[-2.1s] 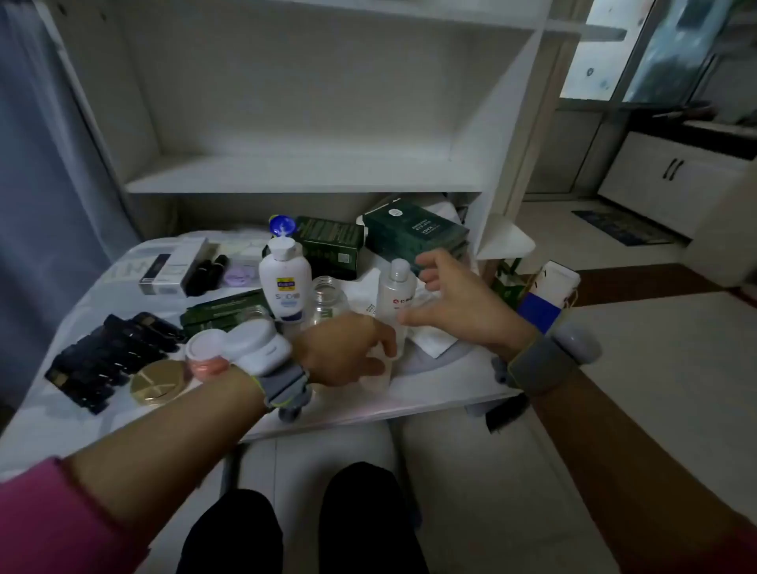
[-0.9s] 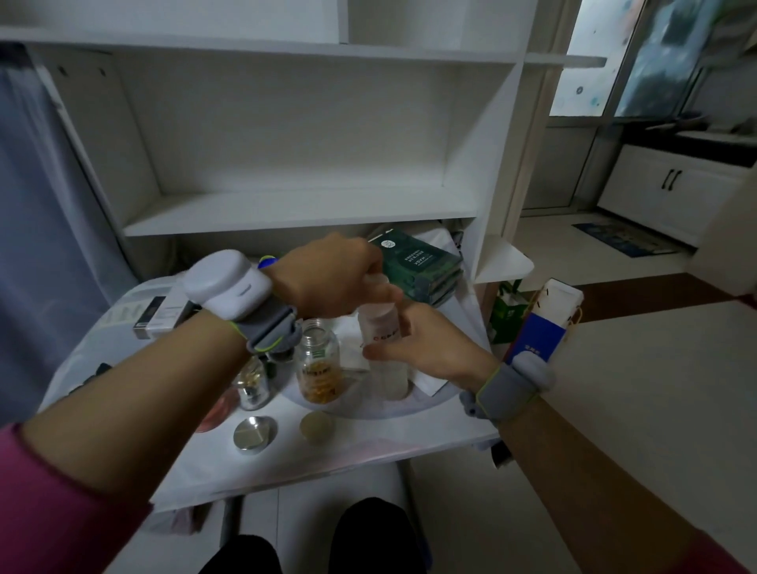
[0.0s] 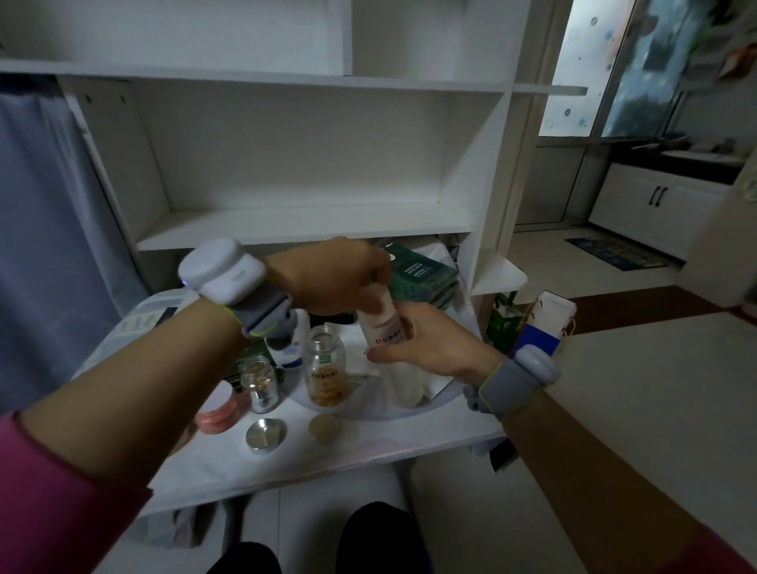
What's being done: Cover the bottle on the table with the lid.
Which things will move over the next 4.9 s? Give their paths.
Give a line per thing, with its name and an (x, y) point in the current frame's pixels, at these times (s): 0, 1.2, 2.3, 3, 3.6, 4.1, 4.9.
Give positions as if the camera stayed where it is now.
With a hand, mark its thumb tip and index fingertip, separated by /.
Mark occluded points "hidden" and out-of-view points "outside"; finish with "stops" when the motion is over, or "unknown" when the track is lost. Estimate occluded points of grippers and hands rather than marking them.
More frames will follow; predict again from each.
white screw cap: (374, 295) (390, 303) hidden (392, 316) stops
clear jar of amber capsules: (325, 368) (325, 368) (325, 368) (324, 356) (317, 357) (312, 360) (306, 352)
small matte gold lid: (324, 427) (324, 427) hidden hidden (297, 325) (285, 332) (275, 337)
left hand: (385, 301)/(384, 284) (394, 305)/(386, 272) (329, 428)/(334, 412) (301, 410)/(319, 393) (312, 329)/(310, 314) (306, 334)/(289, 339) (292, 334)/(274, 340)
right hand: (364, 351)/(366, 319) (373, 352)/(377, 326) (353, 321)/(340, 290) (314, 381)/(328, 337) (288, 379)/(313, 338) (292, 384)/(312, 340) (296, 377)/(314, 328)

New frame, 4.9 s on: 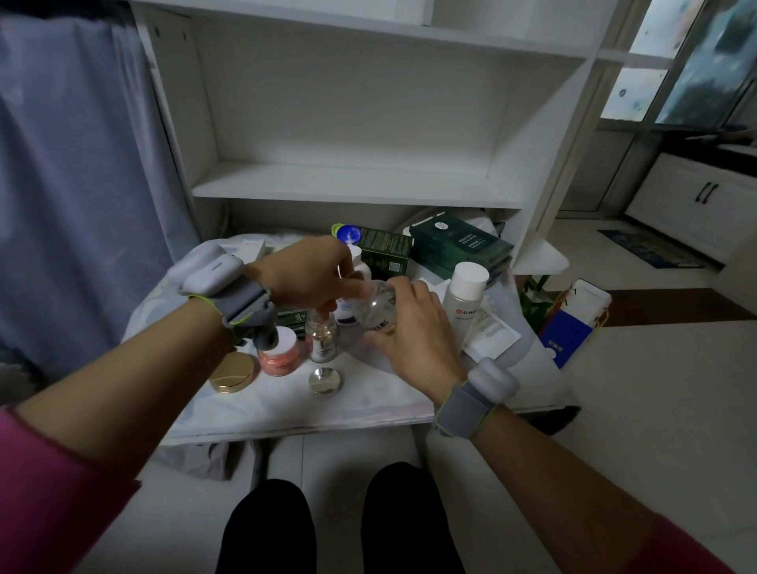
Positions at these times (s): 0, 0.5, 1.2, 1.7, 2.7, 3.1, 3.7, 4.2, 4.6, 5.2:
clear jar of amber capsules: (377, 307) (371, 315) (367, 301) (371, 309) (382, 325) (394, 329) (387, 326) (389, 320) stops
small matte gold lid: (356, 287) (350, 288) hidden hidden hidden (398, 292) stops
shiny silver lid: (325, 381) (325, 381) (325, 381) (325, 381) (325, 381) (325, 381) (325, 381) (332, 377) (329, 372) (318, 320)
left hand: (370, 287)/(349, 291) (348, 311)/(372, 282) (373, 272)/(340, 300) (376, 287)/(364, 280) (386, 292)/(374, 284) (372, 296)/(367, 297) (362, 318)/(366, 316) (332, 385)/(352, 359) (323, 389)/(335, 375) (321, 327)/(323, 307)
right hand: (365, 329)/(385, 284) (341, 341)/(365, 303) (362, 322)/(381, 278) (349, 332)/(369, 292) (354, 335)/(378, 302) (371, 339)/(393, 312) (366, 323)/(405, 263) (358, 320)/(342, 296) (350, 337)/(340, 314) (303, 345)/(318, 321)

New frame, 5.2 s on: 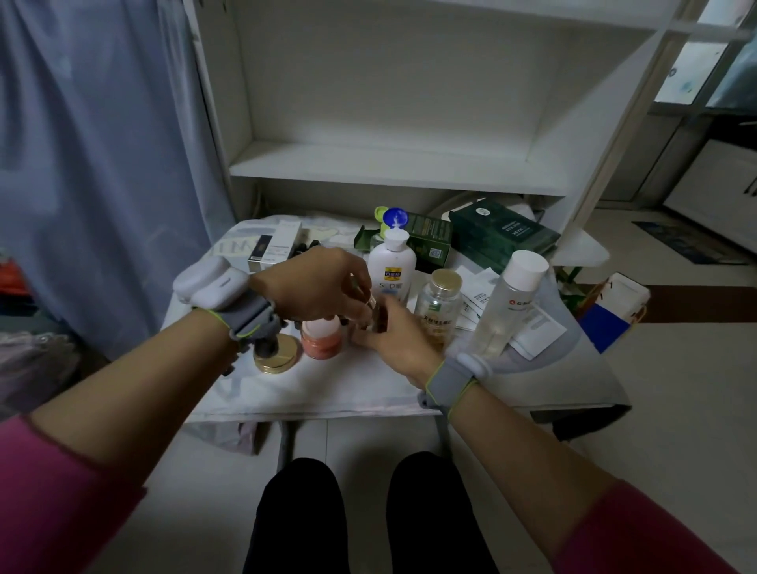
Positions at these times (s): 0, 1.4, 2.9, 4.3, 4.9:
small glass bottle: (370, 320) (385, 325) (386, 339) (384, 326) (384, 326)
shiny silver lid: (367, 305) (372, 311) (388, 308) stops
left hand: (371, 313)/(372, 292) (380, 311)/(366, 304) (367, 295)/(364, 265) (284, 335)/(302, 314) (277, 370)/(297, 338)
right hand: (348, 330)/(361, 306) (361, 331)/(373, 304) (369, 344)/(385, 304) (320, 331)/(322, 288) (302, 343)/(333, 302)

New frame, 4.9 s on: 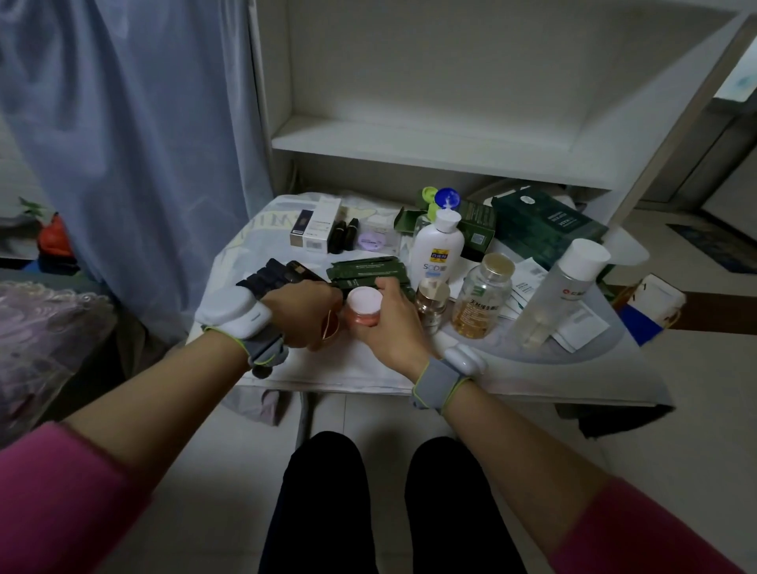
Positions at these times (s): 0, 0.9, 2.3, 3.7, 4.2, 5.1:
pink cream jar: (363, 308) (376, 299) (406, 299) (402, 298) (373, 318) (369, 326)
wide shiny gold lid: (329, 325) (367, 288) (399, 292) (391, 292) (377, 301) (368, 311)
left hand: (321, 343)/(339, 312) (383, 292)/(383, 268) (412, 297)/(406, 268) (406, 292)/(388, 273) (386, 317)/(385, 290) (426, 256)/(418, 223)
right hand: (345, 318)/(376, 280) (353, 314)/(386, 271) (385, 315)/(416, 263) (376, 316)/(406, 259) (450, 294)/(446, 264) (458, 262)/(453, 233)

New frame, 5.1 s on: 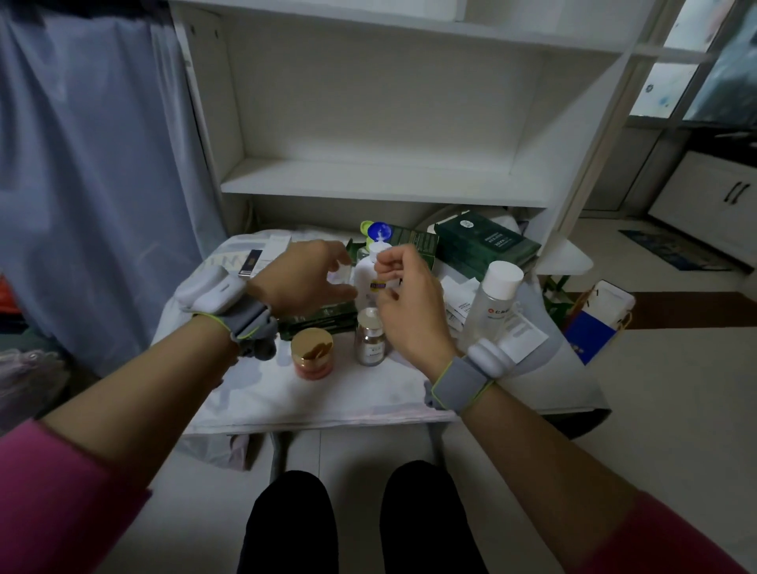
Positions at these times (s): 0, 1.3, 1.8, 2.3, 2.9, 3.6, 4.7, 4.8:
left hand: (357, 288)/(350, 257) (388, 259)/(380, 222) (369, 252)/(383, 245) (363, 240)/(385, 241) (357, 230)/(364, 211) (378, 243)/(363, 214) (363, 241)/(377, 235) (364, 239)/(377, 234)
right hand: (387, 292)/(380, 265) (379, 270)/(388, 240) (376, 269)/(388, 234) (372, 266)/(386, 239) (404, 240)/(399, 213) (390, 234)/(392, 231) (391, 246)/(389, 249) (392, 245)/(392, 247)

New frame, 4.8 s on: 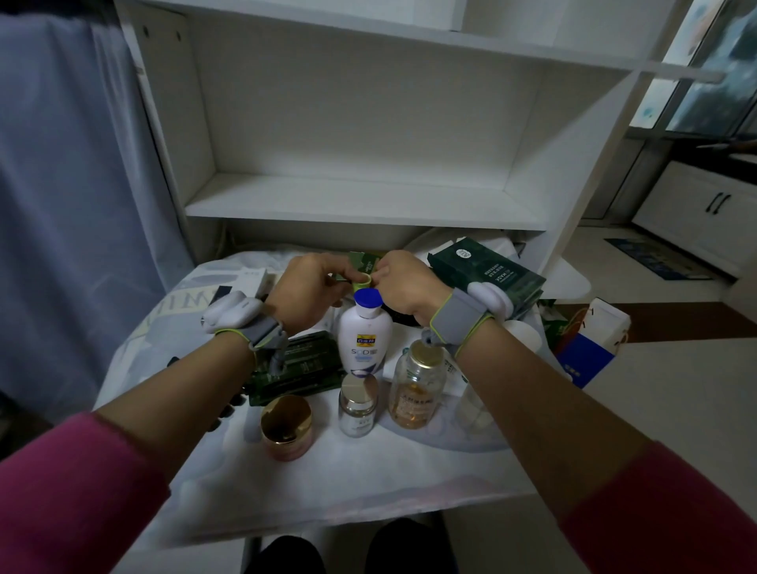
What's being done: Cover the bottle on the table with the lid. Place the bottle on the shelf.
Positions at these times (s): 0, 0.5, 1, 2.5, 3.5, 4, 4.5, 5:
tall clear toner bottle: (478, 402) (478, 402) (478, 402) (497, 393) (509, 372) (508, 333) (475, 227) (446, 91)
white screw cap: (524, 336) (524, 336) hidden (507, 336) (524, 303) (529, 226) (489, 113) outside
clear jar of amber capsules: (416, 389) (416, 389) (416, 389) (417, 390) (427, 357) (397, 307) (369, 224) (359, 98)
small matte gold lid: (426, 353) (426, 353) (426, 353) (422, 348) (428, 301) (386, 231) (358, 149) (346, 21)
left hand: (349, 284)/(364, 277) (344, 284)/(361, 280) (333, 272)/(360, 257) (435, 394)/(427, 340) (459, 363)/(438, 328) (434, 297)/(386, 241) (407, 200)/(356, 167) (391, 58)/(352, 34)
right hand: (382, 287)/(382, 293) (383, 286)/(380, 297) (397, 265)/(391, 254) (488, 381)/(506, 323) (489, 354)/(511, 306) (470, 276)/(512, 243) (436, 158)/(476, 144) (416, 21)/(456, 19)

